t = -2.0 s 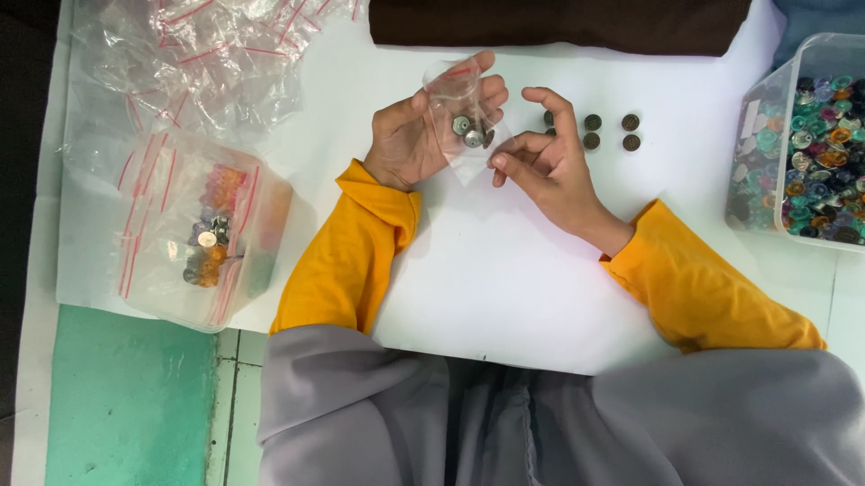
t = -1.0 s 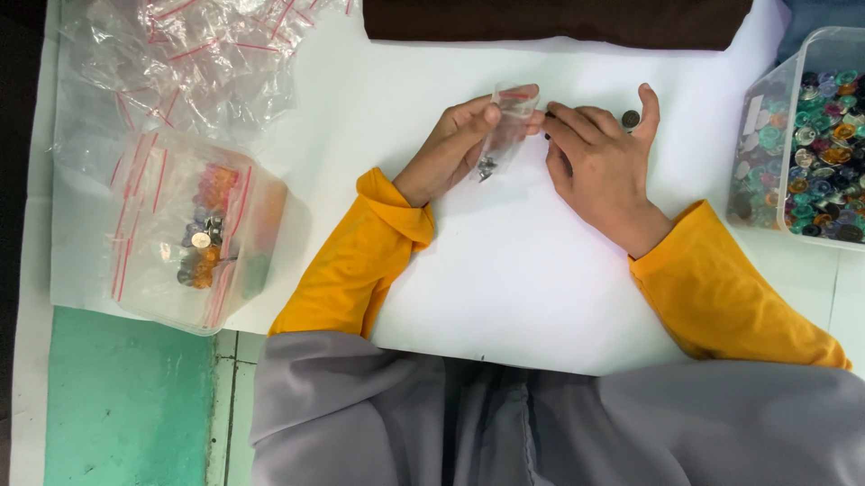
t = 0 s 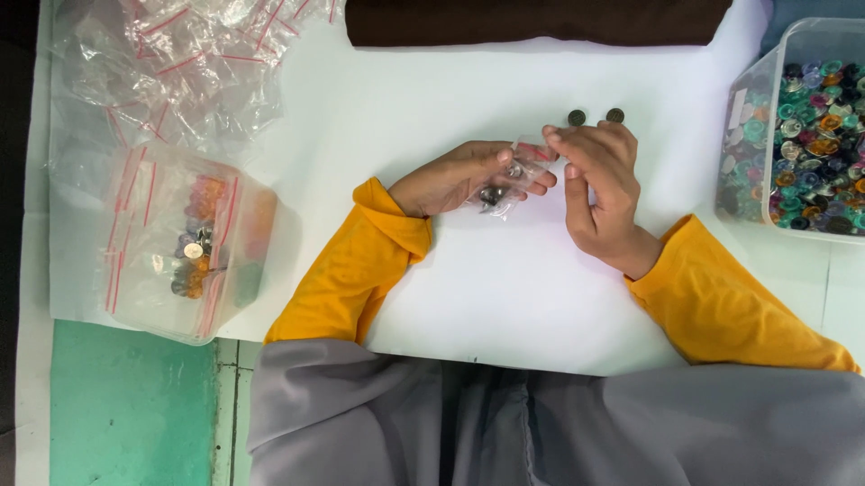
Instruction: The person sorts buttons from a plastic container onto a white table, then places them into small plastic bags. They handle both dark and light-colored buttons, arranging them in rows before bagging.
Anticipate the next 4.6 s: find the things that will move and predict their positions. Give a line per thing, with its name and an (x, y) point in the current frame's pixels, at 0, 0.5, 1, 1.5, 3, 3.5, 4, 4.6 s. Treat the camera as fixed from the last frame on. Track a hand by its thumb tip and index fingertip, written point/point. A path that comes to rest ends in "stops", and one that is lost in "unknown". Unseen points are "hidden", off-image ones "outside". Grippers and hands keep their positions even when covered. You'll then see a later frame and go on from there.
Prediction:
small zip bag of dark metal buttons: (512, 180) (527, 58) (553, 146) (567, 166) (558, 168) (539, 105) (626, 97) (614, 92)
dark round button: (576, 117) (610, 115) (645, 112) hidden hidden hidden hidden hidden
dark round button: hidden (572, 138) (646, 128) hidden hidden hidden hidden hidden
left hand: (512, 150)/(547, 163) (506, 17)/(554, 7) (561, 91)/(601, 123) (577, 128)/(608, 152) (573, 139)/(602, 155) (512, 59)/(580, 59) (578, 109)/(592, 81) (576, 110)/(586, 101)
right hand: (571, 160)/(547, 138) (574, 140)/(562, 123) (640, 127)/(645, 110) (620, 152)/(607, 133) (607, 152)/(613, 140) (608, 132)/(616, 106) (614, 116)/(621, 117) (600, 132)/(604, 121)

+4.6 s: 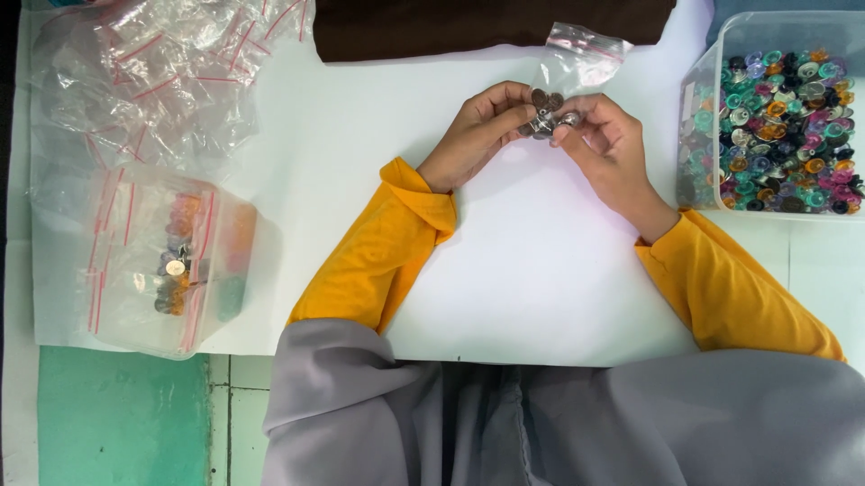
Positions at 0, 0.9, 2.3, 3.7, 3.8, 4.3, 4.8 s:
small zip bag of dark metal buttons: (565, 92) (540, 92) (533, 123) (555, 111) stops
left hand: (531, 110)/(541, 101) (514, 107)/(518, 100) (530, 144)/(543, 128) (539, 118)/(547, 107) (543, 120)/(549, 106) (544, 121)/(541, 85) (538, 121)/(538, 123)
right hand: (556, 130)/(560, 119) (555, 128)/(556, 111) (532, 145)/(542, 131) (549, 131)/(551, 108) (553, 130)/(556, 110) (561, 126)/(556, 120) (565, 121)/(557, 117)

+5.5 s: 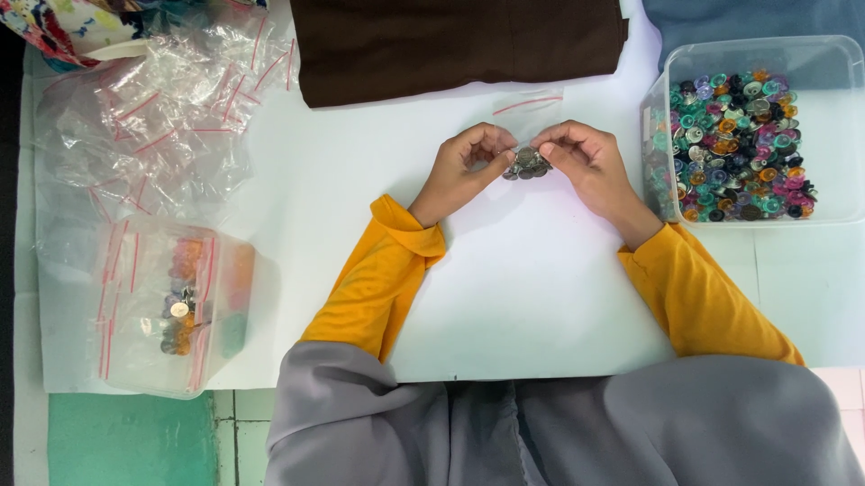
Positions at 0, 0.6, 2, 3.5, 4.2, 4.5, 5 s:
small zip bag of dark metal buttons: (527, 139) (523, 136) (546, 150) (546, 152) (537, 160) (535, 157) (539, 152)
left hand: (512, 156)/(512, 146) (512, 155)/(513, 139) (525, 180)/(520, 139) (527, 180)/(525, 152) (518, 176)/(523, 146) (519, 175)/(522, 144) (516, 162)/(514, 159)
right hand: (542, 144)/(534, 141) (541, 149)/(538, 138) (536, 155)/(536, 145) (531, 161)/(539, 145) (536, 166)/(535, 148) (537, 161)/(540, 145) (540, 151)/(544, 140)

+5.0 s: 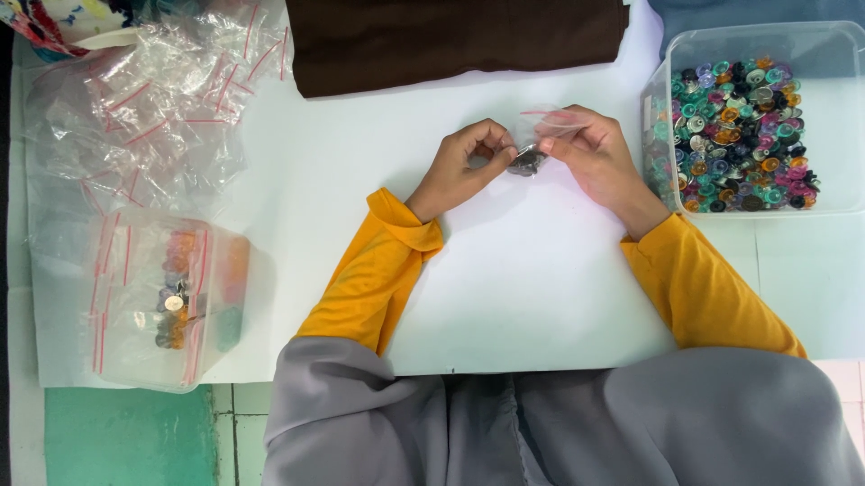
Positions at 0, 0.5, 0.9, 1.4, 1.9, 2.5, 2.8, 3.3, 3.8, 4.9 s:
small zip bag of dark metal buttons: (537, 143) (532, 148) (525, 150) (516, 166) (515, 166) (515, 166) (513, 177) (512, 187) (514, 171) (402, 221)
left hand: (513, 153)/(512, 150) (525, 166)/(523, 158) (521, 168)/(514, 162) (518, 176)/(508, 172) (502, 132)/(500, 132) (509, 143)/(506, 132) (513, 149)/(511, 144) (519, 156)/(516, 138) (505, 139)/(501, 145) (399, 232)/(393, 218)
right hand: (538, 142)/(542, 131) (533, 148)/(535, 137) (531, 148)/(533, 139) (553, 124)/(550, 126) (542, 134)/(546, 130) (542, 134)/(546, 133) (533, 147)/(538, 143) (521, 160)/(524, 152) (537, 137)/(539, 139) (417, 210)/(410, 201)

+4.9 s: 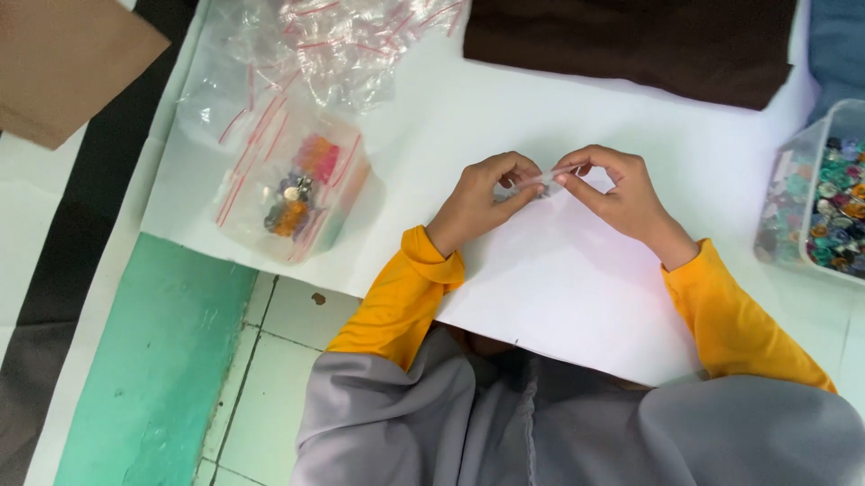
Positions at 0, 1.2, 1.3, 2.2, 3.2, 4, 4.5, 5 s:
small zip bag of dark metal buttons: (543, 182) (266, 224) (269, 223) (274, 228) (276, 221) (275, 209) stops
left hand: (540, 190)/(538, 177) (250, 242)/(231, 234) (227, 255)/(212, 210) (206, 233)/(211, 233) (209, 224)/(207, 220) (348, 247)/(337, 226) (401, 197)/(399, 186) (539, 168)/(547, 159)
right hand: (558, 177)/(556, 167) (265, 190)/(263, 196) (265, 192)/(266, 199) (273, 207)/(265, 226) (276, 211)/(279, 215) (321, 170)/(339, 164) (402, 194)/(396, 178) (563, 165)/(565, 144)

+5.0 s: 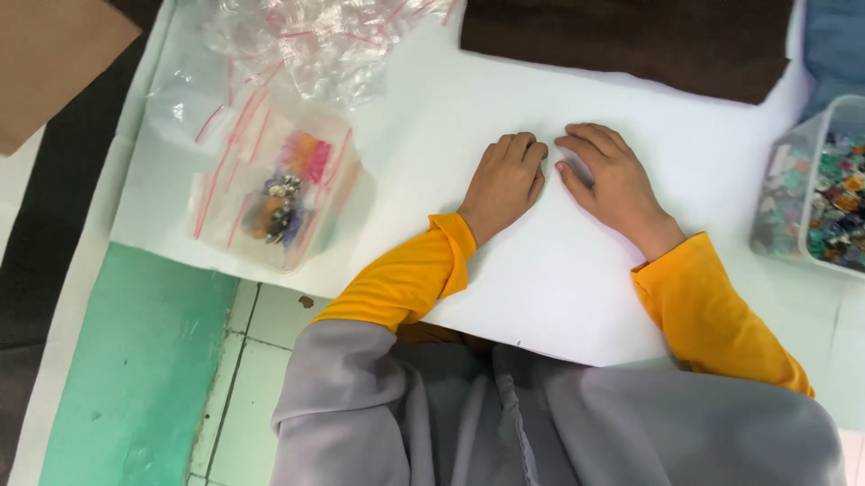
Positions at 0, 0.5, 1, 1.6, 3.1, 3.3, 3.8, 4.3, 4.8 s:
left hand: (534, 166)/(541, 157) (683, 192)/(705, 177) (804, 211)/outside (800, 164)/(830, 170) (857, 166)/(849, 178) (857, 161)/outside (862, 162)/outside (852, 177)/(852, 171) (835, 165)/(844, 176)
right hand: (559, 163)/(561, 141) (705, 246)/(713, 225) outside outside outside outside outside outside outside

